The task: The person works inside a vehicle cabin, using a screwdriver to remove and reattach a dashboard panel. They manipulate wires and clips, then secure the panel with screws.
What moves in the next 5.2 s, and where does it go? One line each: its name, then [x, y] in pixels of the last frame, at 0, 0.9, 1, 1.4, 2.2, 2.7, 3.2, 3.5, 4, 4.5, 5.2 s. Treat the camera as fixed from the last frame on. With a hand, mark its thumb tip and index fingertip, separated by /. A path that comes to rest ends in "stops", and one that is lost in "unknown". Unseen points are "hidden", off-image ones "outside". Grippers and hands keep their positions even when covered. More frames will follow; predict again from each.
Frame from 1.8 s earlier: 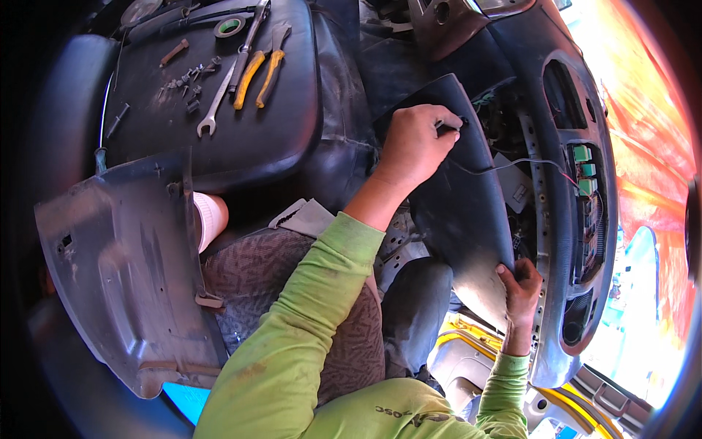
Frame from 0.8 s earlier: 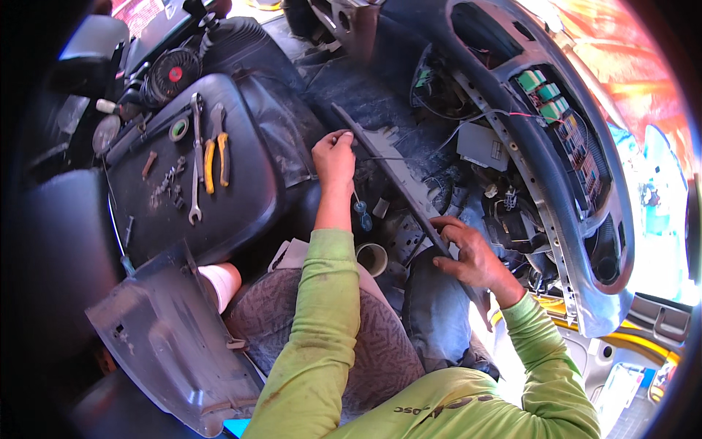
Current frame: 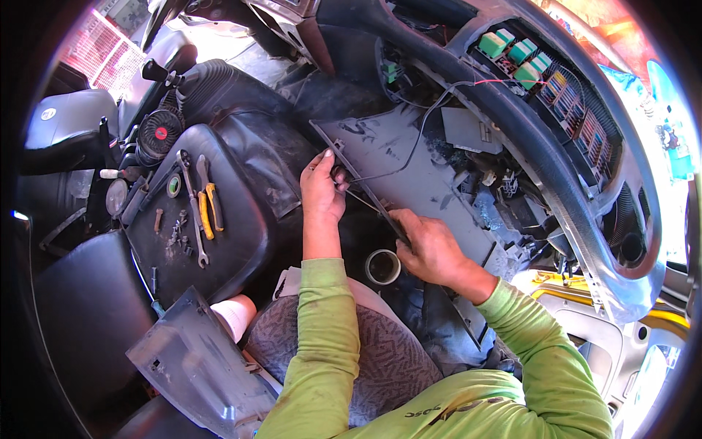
dark plastic dashboard panel: [415, 187] [422, 198] [423, 199] [424, 202] [426, 201] [420, 197] [422, 190] [428, 186] [406, 196] [397, 196] [406, 186]
left hand: [329, 150]/[337, 149] [334, 157]/[339, 160] [333, 157]/[337, 160] [330, 155]/[332, 158] [330, 153]/[333, 154] [332, 153]/[337, 153] [343, 154]/[343, 148] [355, 156]/[352, 138] [372, 147]/[367, 131] [365, 146]/[352, 134] [358, 156]/[333, 141]
right hand: [403, 244]/[396, 214] [398, 252]/[392, 224] [398, 252]/[392, 224] [398, 251]/[390, 224] [399, 249]/[394, 221] [406, 248]/[396, 221] [410, 248]/[400, 219] [411, 241]/[404, 209] [424, 234]/[414, 204] [416, 233]/[403, 204] [409, 239]/[395, 206]

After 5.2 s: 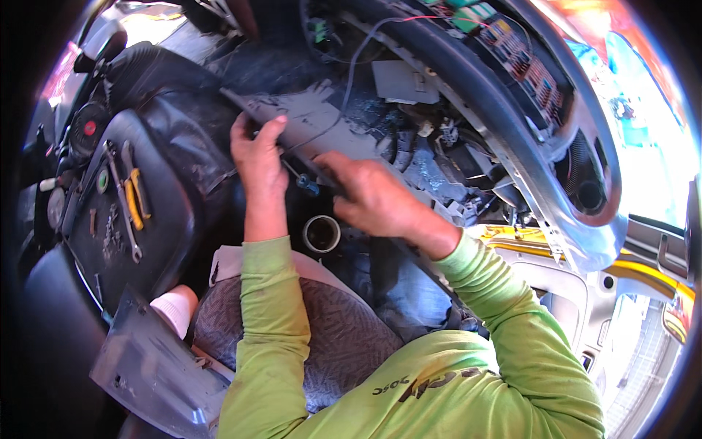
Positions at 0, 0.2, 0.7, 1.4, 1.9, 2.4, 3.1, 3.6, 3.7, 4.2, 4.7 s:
dark plastic dashboard panel: [335, 143] [354, 163] [378, 164] [457, 149] [427, 121] [424, 111] [425, 121] [427, 118] [426, 121] [424, 123] [423, 114]
long blue-handled screwdriver: [294, 171] [298, 171] [308, 170] [362, 113] [350, 111] [335, 109] [344, 110] [352, 125] [351, 123] [354, 114] [355, 111]
left hand: [282, 116]/[256, 106] [268, 125]/[252, 110] [285, 102]/[272, 87] [350, 42]/[340, 22] [347, 38]/[339, 27] [328, 32]/[315, 12] [335, 36]/[324, 16] [339, 34]/[328, 16] [340, 35]/[329, 16] [342, 36]/[330, 16] [334, 44]/[330, 22]
right hand: [342, 198]/[323, 164] [353, 221]/[336, 192] [443, 237]/[437, 215] [493, 172]/[491, 142] [486, 178]/[484, 136] [497, 160]/[492, 115] [497, 161]/[481, 122] [503, 159]/[488, 120] [495, 163]/[480, 123] [495, 164]/[477, 129] [501, 165]/[485, 128]

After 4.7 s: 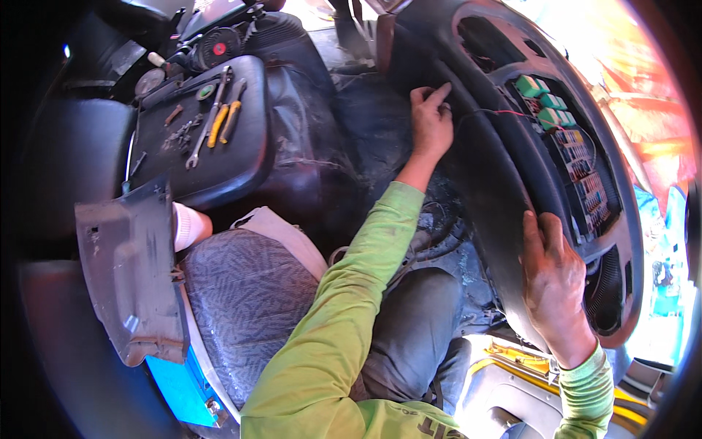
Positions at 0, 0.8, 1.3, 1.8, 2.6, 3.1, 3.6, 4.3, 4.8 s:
dark plastic dashboard panel: [488, 192] [485, 196] [491, 194] [494, 206] [499, 197] [500, 202] stops
long blue-handled screwdriver: [433, 171] [436, 177] [426, 177] [435, 191] [468, 210] [486, 222] [501, 184] [510, 94] [494, 88]
left hand: [442, 107]/[447, 86] [460, 103]/[450, 85] [460, 104]/[451, 86] [473, 105]/[453, 84] [484, 108]/[463, 82] [481, 106]/[466, 84] [482, 102]/[466, 81] [486, 105]/[471, 84] [486, 104]/[471, 84]
right hand: [537, 257]/[534, 215] [528, 256]/[524, 225] [532, 253]/[526, 231] [535, 254]/[529, 225] [436, 198]/[459, 182] [469, 260]/[478, 248] [512, 285]/[541, 213] [562, 130]/[557, 93] [539, 109]/[540, 76]

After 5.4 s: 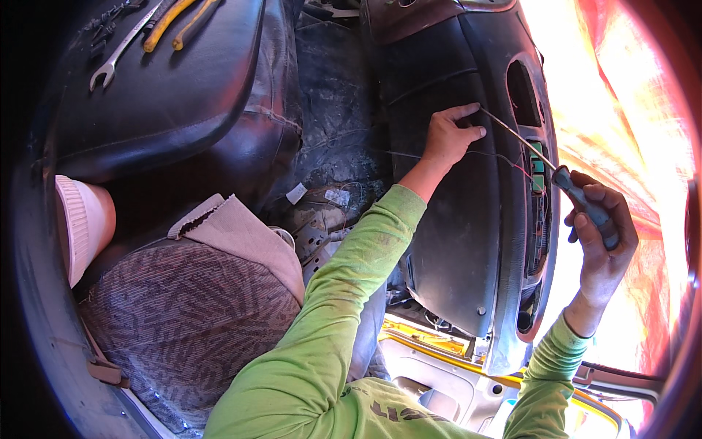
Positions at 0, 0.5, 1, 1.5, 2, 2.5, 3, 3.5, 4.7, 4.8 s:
dark plastic dashboard panel: [458, 219] [456, 227] [456, 230] [455, 235] [456, 235] [455, 233] [414, 264] [395, 232] stops
long blue-handled screwdriver: [551, 165] [484, 80] [443, 91] [409, 102] [382, 112] [418, 116] [450, 121] [515, 148] [467, 330] [467, 331]
left hand: [484, 133]/[478, 108] [483, 127]/[478, 106] [486, 126]/[471, 100] [480, 117]/[473, 100] [487, 117]/[474, 94] [479, 136]/[473, 100] [471, 164]/[464, 156] [457, 157]/[453, 150] [282, 204]/[281, 201] [278, 207]/[280, 206]
right hand: [580, 220]/[585, 188] [460, 94]/[447, 58] [411, 112]/[400, 86] [397, 112]/[384, 86] [408, 101]/[392, 71] [428, 125]/[408, 88] [450, 113]/[433, 86] [533, 149]/[556, 104] [520, 334]/[530, 309] [520, 332]/[529, 308]

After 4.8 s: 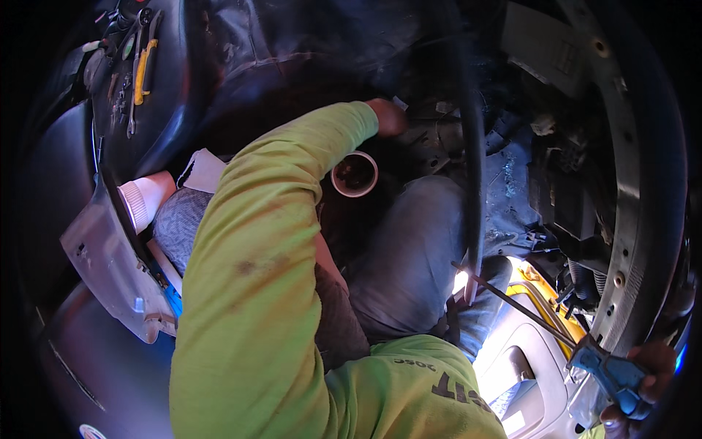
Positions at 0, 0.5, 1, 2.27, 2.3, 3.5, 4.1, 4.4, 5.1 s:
dark plastic dashboard panel: [469, 154] [469, 154] [469, 154] [469, 154] [469, 154] [469, 154] [469, 154] [469, 154] [483, 126]
long blue-handled screwdriver: [562, 338] [564, 351] [563, 349] [544, 223] [531, 216] [351, 132] [365, 13] outside outside
left hand: [386, 130]/[392, 129] [396, 119]/[396, 116] [391, 133]/[390, 133] outside outside outside [363, 76]/[387, 51] [350, 44]/[365, 24] [313, 51]/[324, 31]
right hand: [622, 389]/[659, 347] [624, 382]/[660, 337] [628, 372]/[660, 326] [527, 332]/[572, 277] [517, 316]/[557, 267] [354, 197]/[356, 171] [346, 79]/[361, 55] [403, 123]/[440, 68] [485, 210]/[507, 201]

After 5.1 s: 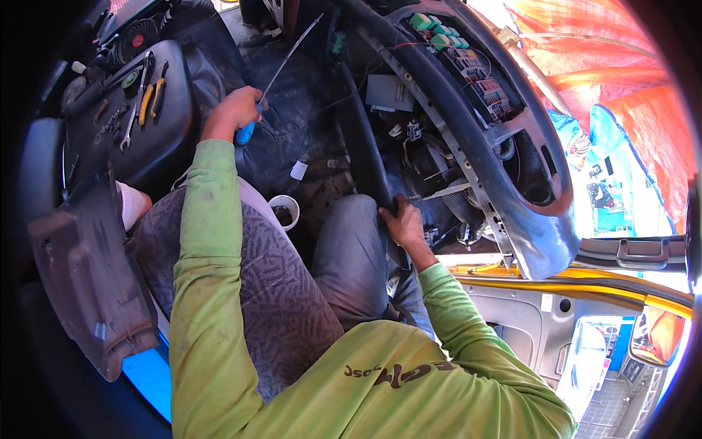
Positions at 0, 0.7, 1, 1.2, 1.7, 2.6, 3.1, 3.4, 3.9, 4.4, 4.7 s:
dark plastic dashboard panel: [364, 154] [383, 143] [394, 143] [392, 138] [389, 145] [376, 128] [377, 139] [358, 160] stops
long blue-handled screwdriver: [270, 83] [271, 89] [280, 85] [288, 82] [293, 81] [270, 97] [281, 110] [268, 150] [273, 151] [277, 152] [289, 155]
thin black wire with red end: [369, 63] [369, 63] [369, 63] [369, 63] [369, 63] [369, 63] [369, 63] [352, 66] [337, 67] [336, 71] [358, 70]
small dark screw: [320, 16] [329, 29] [338, 30] [348, 31] [345, 42] hidden hidden hidden hidden hidden hidden
left hand: [256, 120]/[262, 107] [253, 119]/[258, 110] [255, 107]/[259, 103] [263, 107]/[267, 103] [263, 109]/[267, 104] [239, 119]/[246, 115] [273, 136]/[274, 130] [304, 119]/[296, 123] [305, 116]/[301, 120] [307, 111]/[304, 126] [323, 118]/[317, 139]
right hand: [382, 209]/[395, 200] [418, 200]/[429, 195] [430, 180]/[441, 175] [435, 174]/[442, 162] [433, 179]/[441, 170] [410, 213]/[419, 206] [411, 227]/[417, 217] [404, 239]/[406, 228] [402, 242]/[405, 227] [402, 241]/[405, 227] [390, 242]/[396, 229]

